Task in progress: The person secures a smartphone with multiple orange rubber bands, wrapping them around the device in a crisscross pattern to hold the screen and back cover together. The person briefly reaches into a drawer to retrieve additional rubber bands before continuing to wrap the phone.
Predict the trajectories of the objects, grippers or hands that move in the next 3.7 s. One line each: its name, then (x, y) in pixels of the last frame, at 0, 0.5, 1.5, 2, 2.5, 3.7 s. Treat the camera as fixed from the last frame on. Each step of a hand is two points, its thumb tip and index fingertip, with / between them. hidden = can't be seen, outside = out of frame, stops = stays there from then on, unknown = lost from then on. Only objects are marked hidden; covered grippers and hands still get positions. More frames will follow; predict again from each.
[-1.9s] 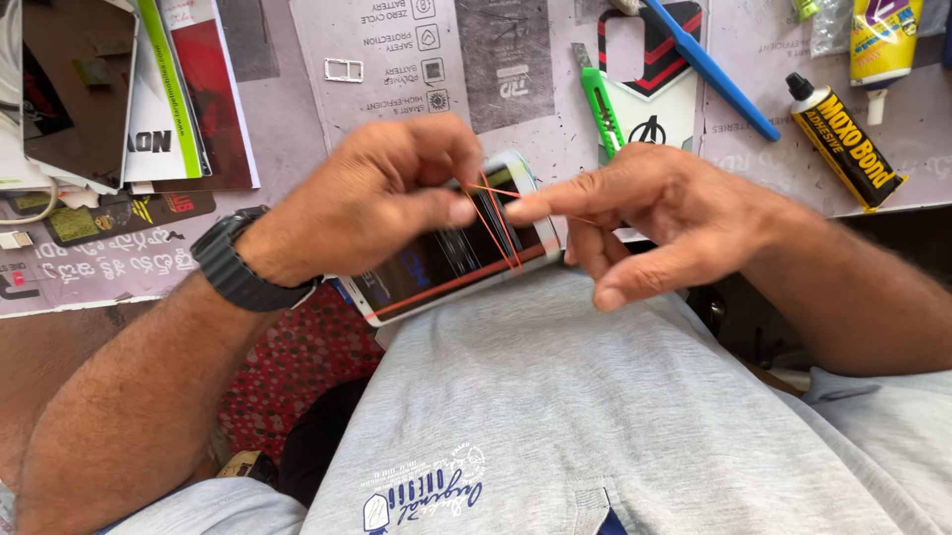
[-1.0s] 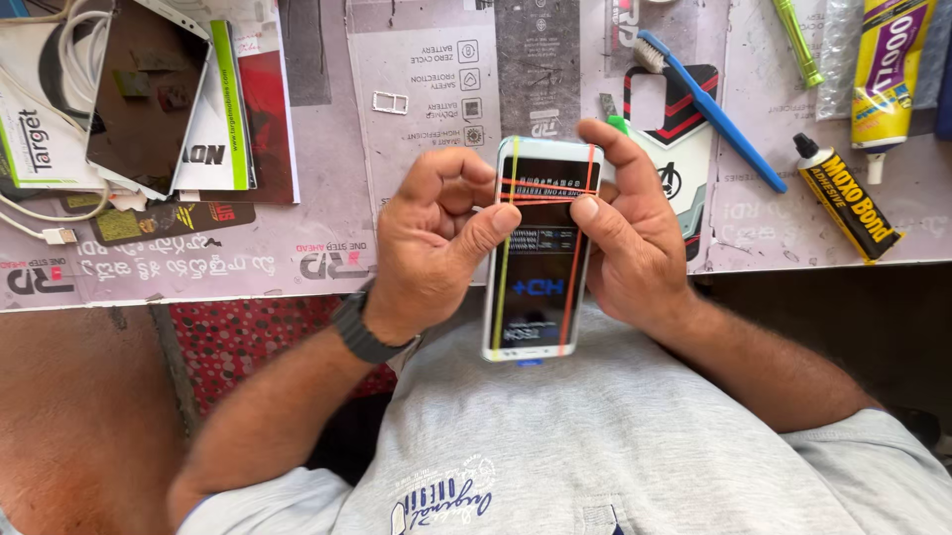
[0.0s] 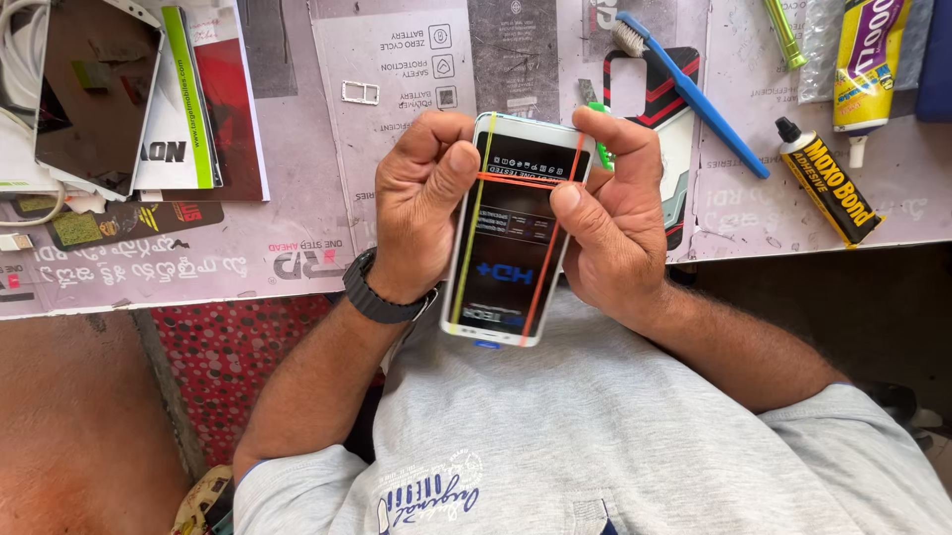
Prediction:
light blue smartphone with white bezel: (515, 230) (502, 243) (492, 253) (505, 254) (545, 119) (312, 129)
orange rubber band: (521, 180) (524, 193) (533, 197) (543, 200) (635, 126) hidden
left hand: (467, 152)/(485, 150) (495, 167)/(508, 99) (507, 164)/(522, 124) (516, 169)/(538, 122) (316, 80)/(488, 36) (309, 118)/(304, 54)
right hand: (568, 191)/(584, 124) (557, 207)/(560, 143) (566, 208)/(575, 193) (599, 214)/(618, 153) (660, 169)/(639, 128) outside

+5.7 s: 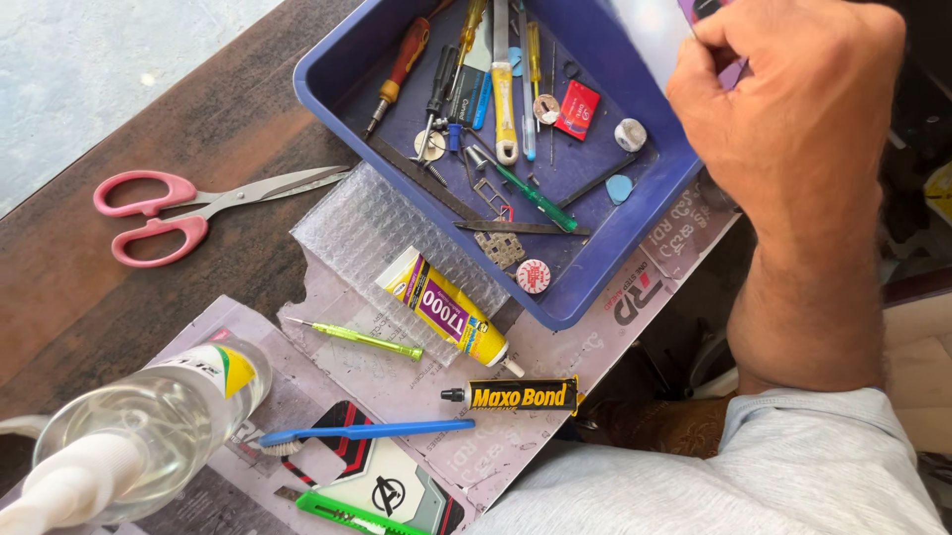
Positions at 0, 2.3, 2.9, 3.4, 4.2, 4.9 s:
left hand: (241, 515)/(212, 486) outside outside outside outside outside
right hand: (714, 64)/(699, 62) outside outside outside outside outside

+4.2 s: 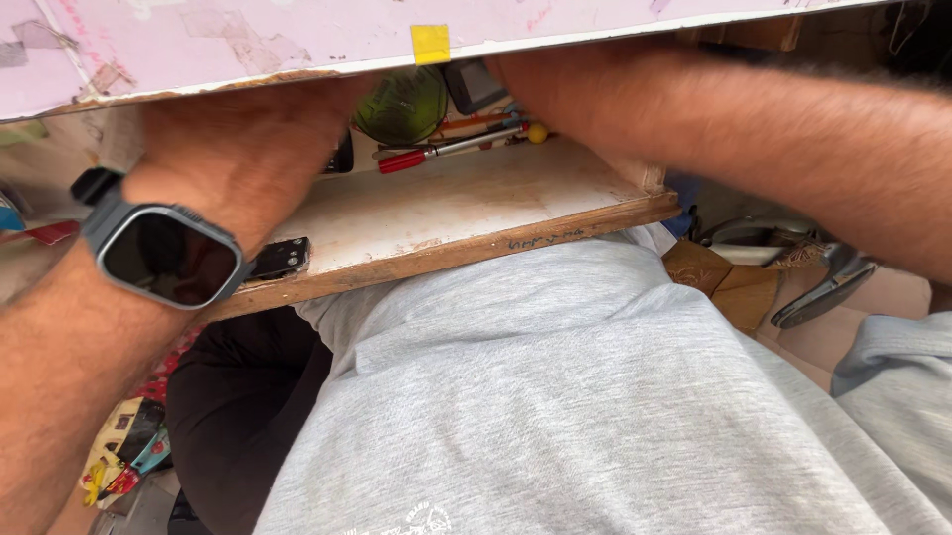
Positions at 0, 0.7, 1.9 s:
wooden drawer: (350, 270) (350, 270) (495, 163)
white printed booklet: (208, 180) (37, 193) outside
left hand: (315, 105)/(330, 58) (270, 127)/(290, 65) (346, 191)/(367, 87)
right hand: (499, 97)/(477, 68) (509, 102)/(489, 72) (646, 180)/(676, 157)

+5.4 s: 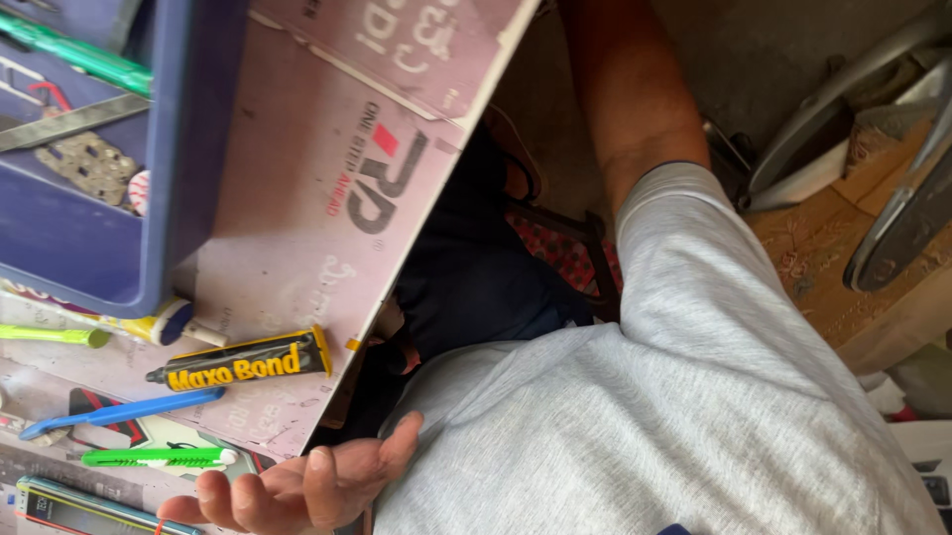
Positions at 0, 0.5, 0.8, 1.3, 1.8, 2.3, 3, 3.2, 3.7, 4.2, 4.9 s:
light blue smartphone with white bezel: (89, 513) (89, 513) (89, 513) (89, 513) (89, 513) (89, 513) (89, 513) (89, 513) (184, 470) outside outside
orange rubber band: hidden hidden hidden (244, 428) (244, 428) (244, 428) (244, 428) (244, 428) (251, 431) (224, 512) outside
orange rubber band: hidden hidden (529, 130) (203, 434) (141, 485) outside outside (180, 499) (149, 499) (128, 517) outside
orange rubber band: hidden hidden (528, 132) (197, 445) (134, 500) (127, 516) outside stops
orange rubber band: hidden hidden (530, 128) (212, 435) (155, 486) (143, 502) (126, 525) stops
left hand: (410, 435)/(321, 449) (400, 432)/(312, 452) (376, 439)/(295, 431) outside outside outside outside outside/(192, 509) (197, 470)/(189, 477) outside outside

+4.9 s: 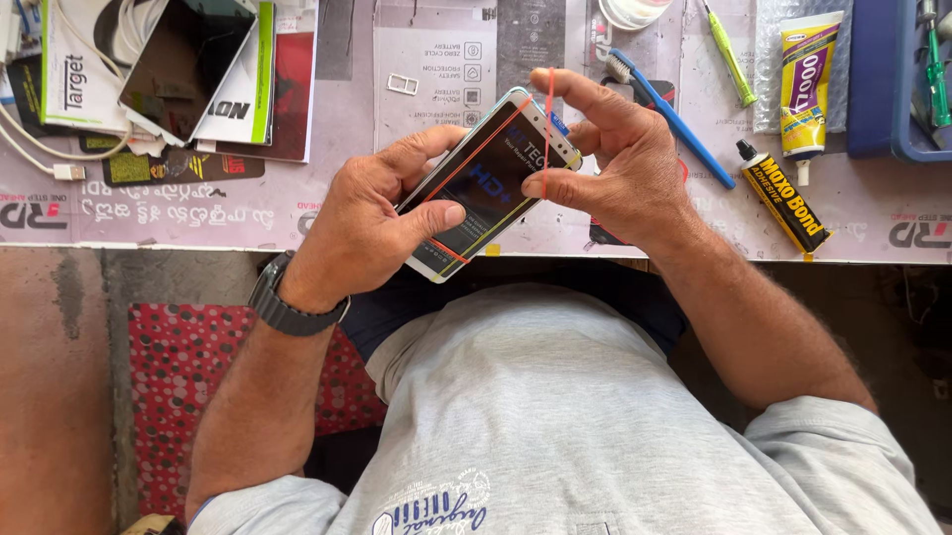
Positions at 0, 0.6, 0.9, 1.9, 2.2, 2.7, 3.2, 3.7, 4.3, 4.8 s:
light blue smartphone with white bezel: (483, 186) (497, 162) (445, 112) (457, 181) (476, 190) (445, 165) (504, 238) (515, 214) (462, 121) (440, 104)
orange rubber band: (448, 250) (466, 229) (461, 189) (500, 158) (498, 163) (462, 127) (538, 224) (550, 202) (488, 90) (458, 68)
orange rubber band: (549, 126) (600, 75) (570, 134) (566, 115) (574, 109) (577, 141) (505, 207) (526, 216) (452, 145) (506, 202)
left hand: (460, 214)/(471, 138) (453, 206)/(458, 165) (431, 169)/(418, 130) (427, 213)/(425, 182) (450, 202)/(457, 169) (430, 200)/(427, 156) (473, 268)/(481, 224) (485, 248)/(500, 169) (436, 158)/(436, 75) (409, 148)/(402, 67)
right hand: (530, 190)/(544, 74) (549, 157)/(605, 42) (549, 168)/(564, 92) (533, 173)/(568, 78) (538, 162)/(579, 66) (541, 200)/(578, 72) (525, 272)/(482, 148) (540, 261)/(531, 248) (508, 311)/(531, 292) (635, 334)/(634, 308)

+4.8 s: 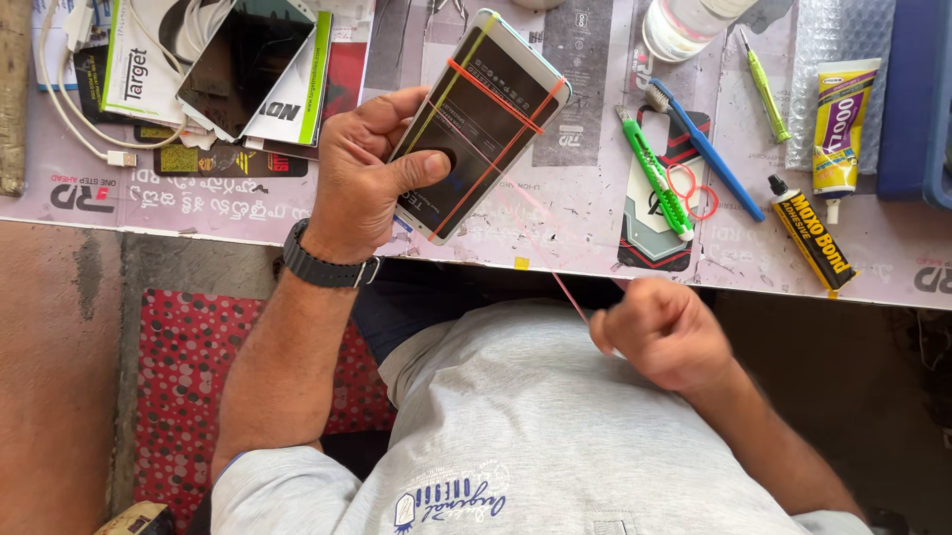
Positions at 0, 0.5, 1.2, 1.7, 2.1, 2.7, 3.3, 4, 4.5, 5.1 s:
light blue smartphone with white bezel: (476, 128) (577, 228) (527, 357) (499, 284) (510, 237) (506, 265) (485, 170) (521, 180) (543, 191) (541, 205)
orange rubber band: (495, 97) (534, 212) (581, 353) (541, 258) (539, 208) (557, 248) (484, 236) (502, 239) (519, 253) (508, 274)
orange rubber band: (528, 223) (554, 255) (541, 336) (525, 272) (513, 239) (515, 238) (501, 204) (524, 212) (504, 209) hidden
orange rubber band: (680, 181) (680, 181) (680, 181) (680, 181) (680, 181) (680, 181) (680, 181) (614, 195) (568, 204) (541, 234)
left hand: (448, 165)/(446, 93) (509, 250)/(512, 207) (515, 373)/(522, 326) (493, 287)/(492, 263) (489, 231)/(492, 178) (469, 193)/(523, 232) (490, 177)/(493, 151) (523, 187)/(531, 170) (551, 236)/(543, 194) (527, 229)/(528, 221)
right hand: (644, 355)/(643, 332) (741, 249)/(600, 199) (582, 363)/(522, 265) (647, 367)/(574, 296) (547, 325)/(555, 300) (560, 251)/(564, 227) (676, 189)/(678, 186) (675, 182)/(690, 180) (569, 187)/(601, 179) (536, 256)/(536, 268)

